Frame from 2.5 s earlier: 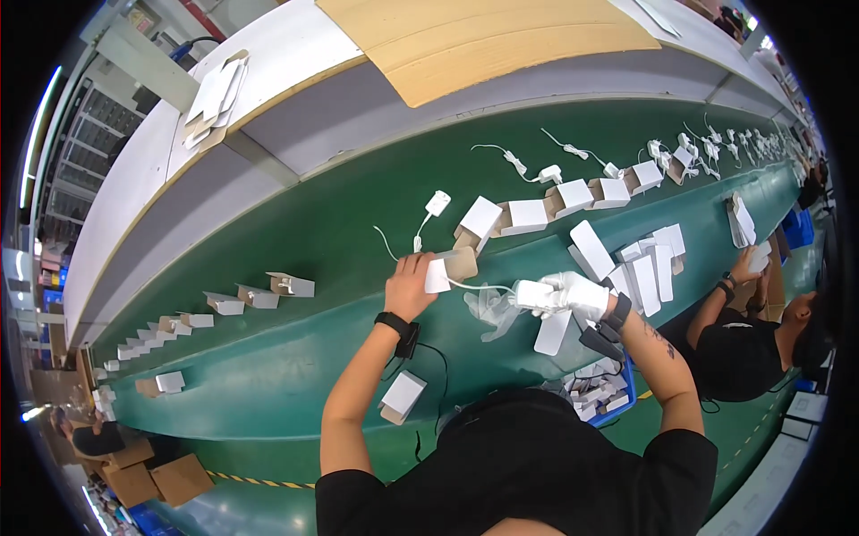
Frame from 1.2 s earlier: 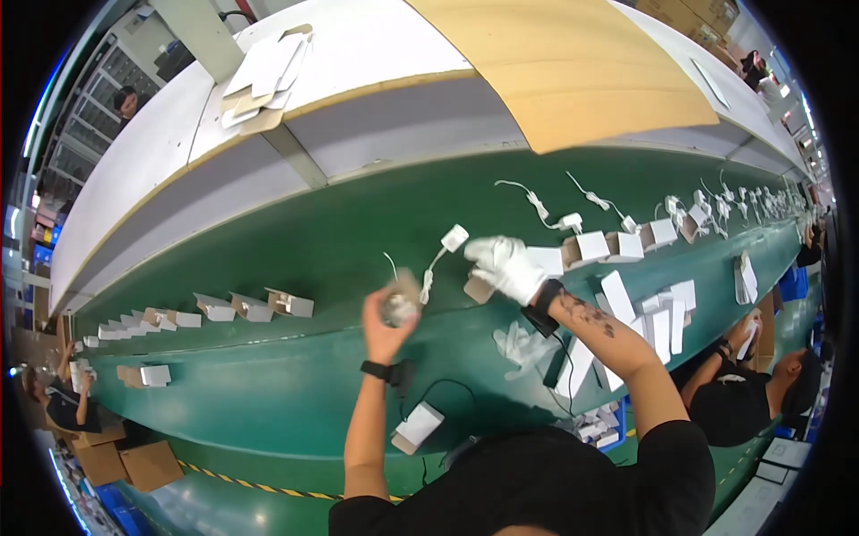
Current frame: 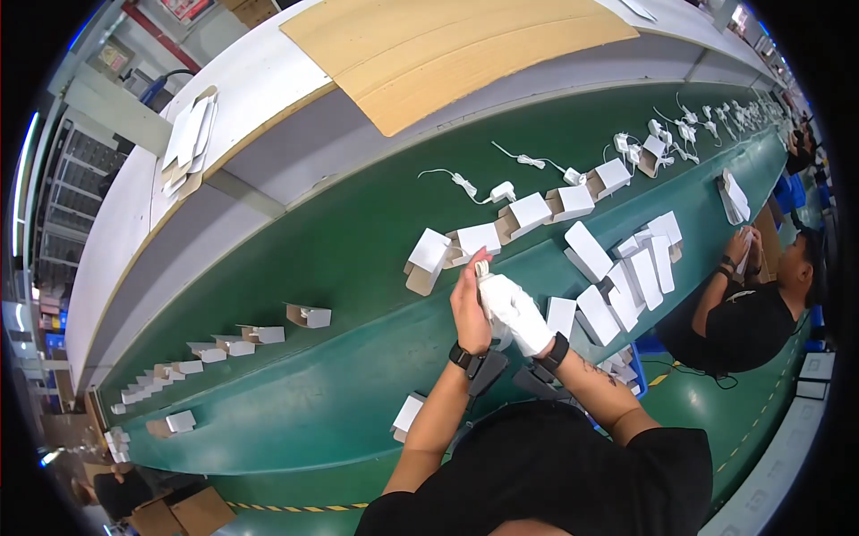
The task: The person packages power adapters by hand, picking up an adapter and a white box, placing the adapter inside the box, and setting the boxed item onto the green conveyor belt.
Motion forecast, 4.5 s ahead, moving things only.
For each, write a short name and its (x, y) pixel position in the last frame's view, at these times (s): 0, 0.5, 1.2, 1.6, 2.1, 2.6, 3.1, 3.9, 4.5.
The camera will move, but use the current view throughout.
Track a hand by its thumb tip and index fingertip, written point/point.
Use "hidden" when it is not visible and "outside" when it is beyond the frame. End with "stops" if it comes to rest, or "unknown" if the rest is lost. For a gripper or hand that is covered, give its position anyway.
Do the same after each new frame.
small white cardboard box: (427, 259) (420, 278) (450, 310) (464, 308) (439, 306) (448, 309) (450, 358) (327, 297) (291, 323)
white power adapter with cable: (494, 295) (532, 285) (498, 304) (496, 315) (521, 319) (514, 308) (474, 356) (329, 300) (296, 321)
white power adapter with cable: (503, 193) (503, 193) (503, 193) (503, 193) (503, 193) (503, 193) (503, 193) (450, 217) (445, 219)
left hand: (471, 270)/(477, 251) (413, 265)/(434, 258) (441, 320)/(431, 288) (452, 318)/(444, 288) (432, 315)/(421, 288) (447, 323)/(430, 295) (465, 343)/(453, 308) (367, 298)/(337, 293) (405, 315)/(424, 310)
right hand: (489, 304)/(484, 282) (542, 298)/(532, 270) (502, 314)/(490, 293) (502, 327)/(486, 302) (526, 330)/(515, 299) (520, 315)/(514, 277) (485, 339)/(475, 325) (447, 206)/(460, 214) (456, 196)/(444, 195)

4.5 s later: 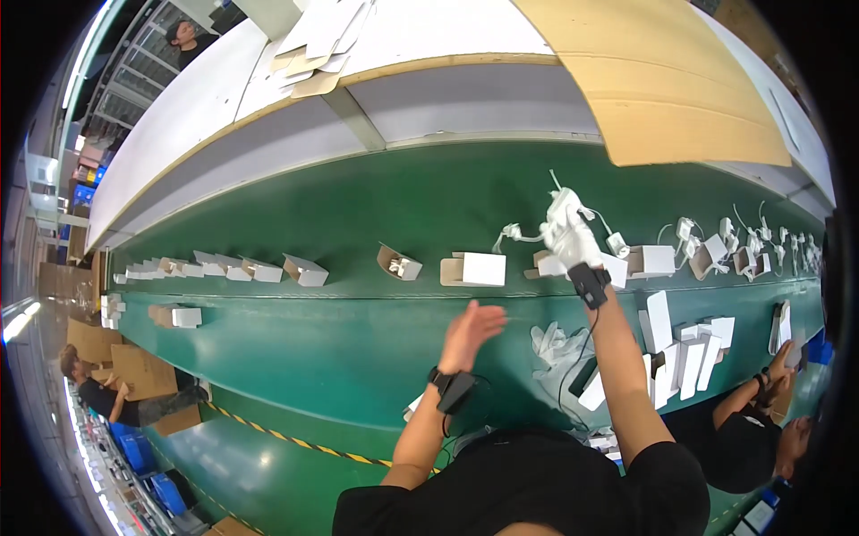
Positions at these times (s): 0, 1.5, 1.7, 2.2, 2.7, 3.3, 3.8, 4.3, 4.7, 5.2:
small white cardboard box: (474, 269) (469, 254) (496, 300) (533, 326) (420, 256) (406, 262) stops
small white cardboard box: (548, 264) (548, 264) (548, 264) (548, 264) (548, 264) (548, 264) (548, 264) (548, 264) (493, 212) (534, 316)
white power adapter with cable: (558, 225) (569, 319) (557, 339) (549, 342) (420, 256) (402, 263) stops
white power adapter with cable: (617, 245) (617, 245) (617, 245) (617, 245) (580, 244) (603, 353) (588, 381) (538, 335) (573, 324) (591, 331)
left hand: (477, 301)/(496, 304) (450, 275)/(456, 239) (467, 303)/(486, 266) (516, 331)/(519, 284) (434, 262)/(400, 244) (513, 283)/(545, 286) (525, 314)/(559, 311) (484, 278)/(503, 278) (502, 226)/(466, 228) (512, 332)/(520, 273)
right hand: (574, 206)/(561, 199) (556, 323)/(559, 297) (539, 328)/(535, 302) (527, 327)/(521, 318) (571, 246)/(573, 242) (584, 345)/(597, 319) (565, 348)/(566, 348) (525, 339)/(532, 309) (589, 320)/(556, 306) (601, 319)/(566, 315)

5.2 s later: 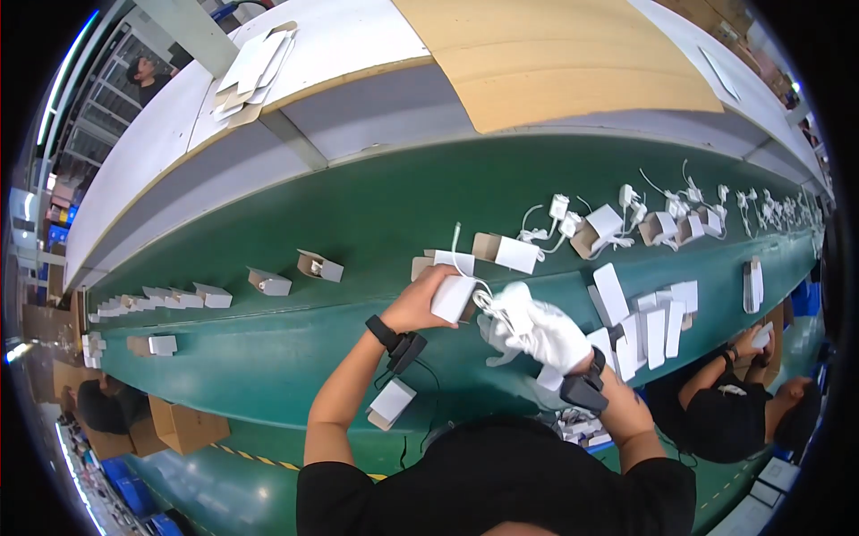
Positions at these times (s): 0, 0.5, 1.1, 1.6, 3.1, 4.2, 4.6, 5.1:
small white cardboard box: (452, 297) (452, 331) (428, 344) (442, 329) (309, 285) stops
small white cardboard box: (446, 264) (446, 264) (446, 264) (446, 264) (446, 264) (414, 267) (435, 315) (468, 327)
white power adapter with cable: (511, 304) (518, 324) (502, 339) (477, 326) hidden hidden hidden hidden
white power adapter with cable: (570, 224) (570, 224) (570, 224) (570, 224) (531, 276) (542, 316) (478, 322) (482, 313)
left hand: (457, 326)/(456, 269) (459, 344)/(457, 295) (456, 347)/(461, 299) (471, 354)/(473, 306) (481, 303)/(497, 302) (422, 294)/(396, 270) (419, 329)/(431, 292) (464, 348)/(467, 305)
right hand: (535, 298)/(502, 300) (532, 320)/(517, 320) (522, 333)/(494, 335) (481, 336)/(482, 327) (546, 278)/(530, 260) (531, 325)/(539, 303) (483, 327)/(475, 306) (486, 333)/(474, 325)

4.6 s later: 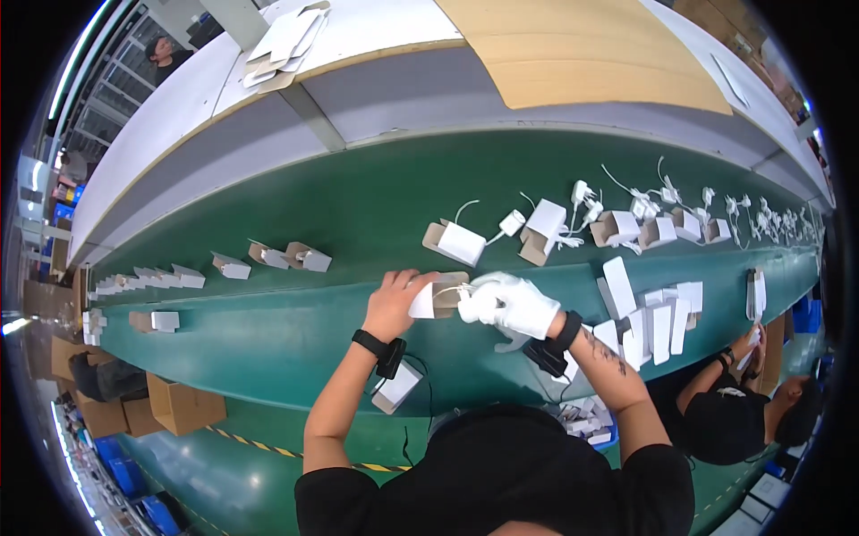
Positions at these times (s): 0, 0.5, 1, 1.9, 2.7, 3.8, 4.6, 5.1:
small white cardboard box: (435, 296) (469, 309) (426, 284) (268, 266) stops
small white cardboard box: (454, 241) (454, 241) (454, 241) (454, 241) (454, 241) (427, 275) (478, 334) (373, 244)
white power adapter with cable: (479, 304) (486, 295) (422, 288) (281, 271) (281, 271) (281, 271) (281, 271) hidden
white power adapter with cable: (511, 222) (511, 222) (511, 222) (530, 295) (472, 322) (562, 310) (499, 311) (373, 249)
white power adapter with cable: (580, 192) (580, 192) (580, 192) (580, 192) (580, 192) (580, 192) (580, 192) (503, 188)
left hand: (418, 312)/(432, 274) (464, 334)/(469, 288) (437, 305)/(416, 273) (492, 272)/(539, 278) (462, 275)/(486, 257) (429, 288)/(418, 248) (477, 330)/(480, 285) (395, 271)/(363, 247)
right hand: (485, 312)/(477, 290) (487, 319)/(476, 310) (464, 289)/(460, 273) (534, 303)/(535, 283) (478, 327)/(481, 301) (540, 324)/(563, 287) (507, 315)/(506, 304) (495, 214)/(510, 203)

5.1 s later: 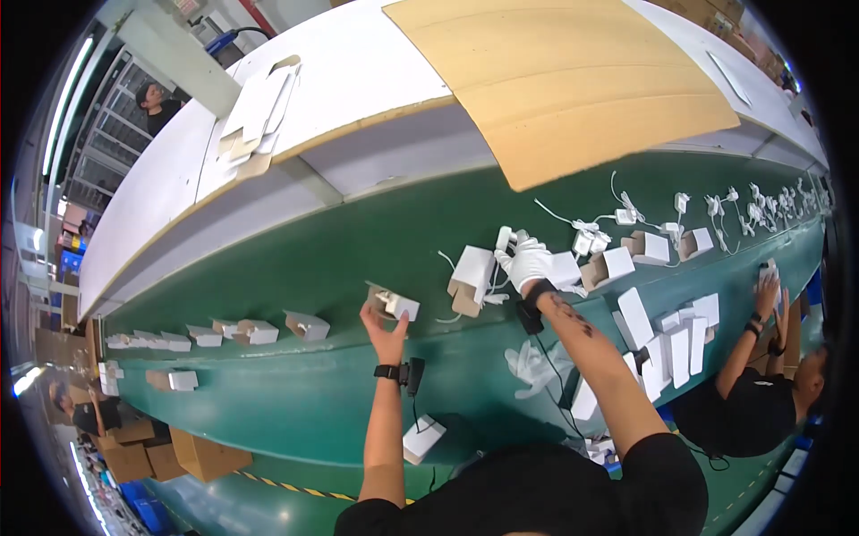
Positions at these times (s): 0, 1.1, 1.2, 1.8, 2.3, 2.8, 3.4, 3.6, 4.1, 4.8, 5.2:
small white cardboard box: (392, 304) (361, 320) stops
small white cardboard box: (470, 279) (470, 279) (470, 279) (424, 223) (478, 350) (531, 390) (494, 369) (399, 337) (344, 341) stops
white power adapter with cable: (391, 303) (361, 306) (361, 306) hidden hidden hidden hidden hidden hidden hidden hidden
white power adapter with cable: (506, 240) (541, 370) (529, 366) (575, 300) (605, 379) (633, 431) (540, 397) (414, 356) (389, 374) stops
white power adapter with cable: (505, 272) (505, 272) (505, 272) (505, 272) (505, 272) (505, 272) (505, 272) (505, 272) (484, 285) (552, 388) (521, 378)
left hand: (413, 319)/(380, 299) (496, 304)/(508, 289) (500, 307)/(511, 288) (444, 235)/(404, 226) (457, 372)/(463, 309) (523, 407)/(524, 352) (493, 372)/(479, 334) (416, 330)/(387, 307) (413, 381)/(390, 370) (523, 360)/(527, 381) (452, 332)/(471, 340)
right hand: (501, 256)/(515, 243) (525, 356)/(526, 335) (511, 351)/(511, 329) (550, 343)/(557, 315) (554, 354)/(527, 346) (543, 386)/(549, 374) (511, 366)/(509, 358) (516, 305)/(512, 289) (484, 291)/(484, 287) (541, 358)/(546, 347) (513, 357)/(519, 353)

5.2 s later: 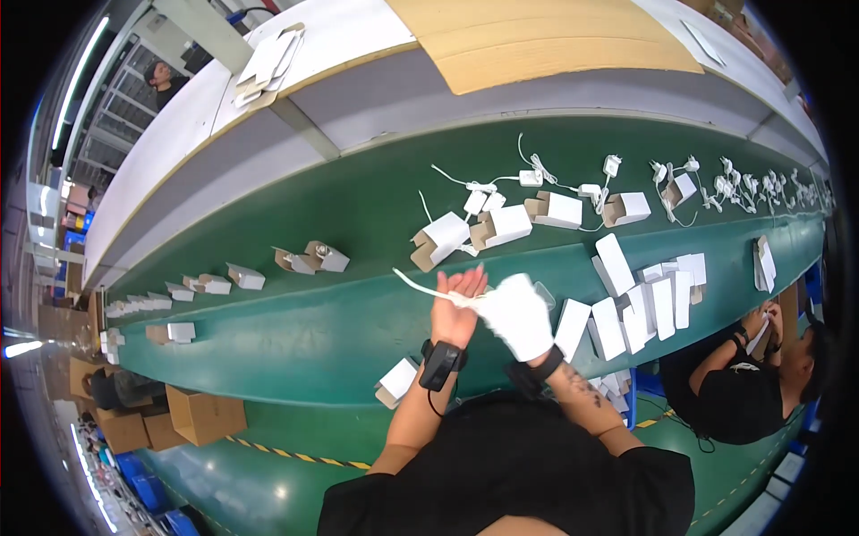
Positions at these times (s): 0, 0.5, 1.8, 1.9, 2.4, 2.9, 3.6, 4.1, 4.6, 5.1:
small white cardboard box: (440, 240) (440, 240) (422, 285) (440, 293) (453, 320) (315, 236) (305, 254) stops
white power adapter with cable: (499, 303) (489, 292) (556, 335) (547, 325) (476, 313) (315, 239) (301, 254) stops
white power adapter with cable: (475, 202) (475, 202) (475, 202) (475, 202) (475, 202) (397, 202) (413, 265) (473, 312) (475, 298) (475, 289)
left hand: (438, 274)/(456, 282) (444, 259)/(463, 259) (388, 297)/(404, 267) (398, 296)/(426, 268) (441, 343)/(451, 294) (341, 253)/(316, 235) (374, 260)/(404, 254) (434, 310)/(441, 302) (433, 275)/(457, 261) (424, 263)/(429, 264)
right hand: (498, 299)/(504, 297) (486, 307)/(489, 282) (550, 313)/(521, 338) (536, 305)/(510, 332) (474, 321)/(459, 307) (400, 206)/(398, 198) (420, 275)/(418, 249) (508, 279)/(483, 288) (491, 271)/(471, 272) (464, 299)/(465, 279)

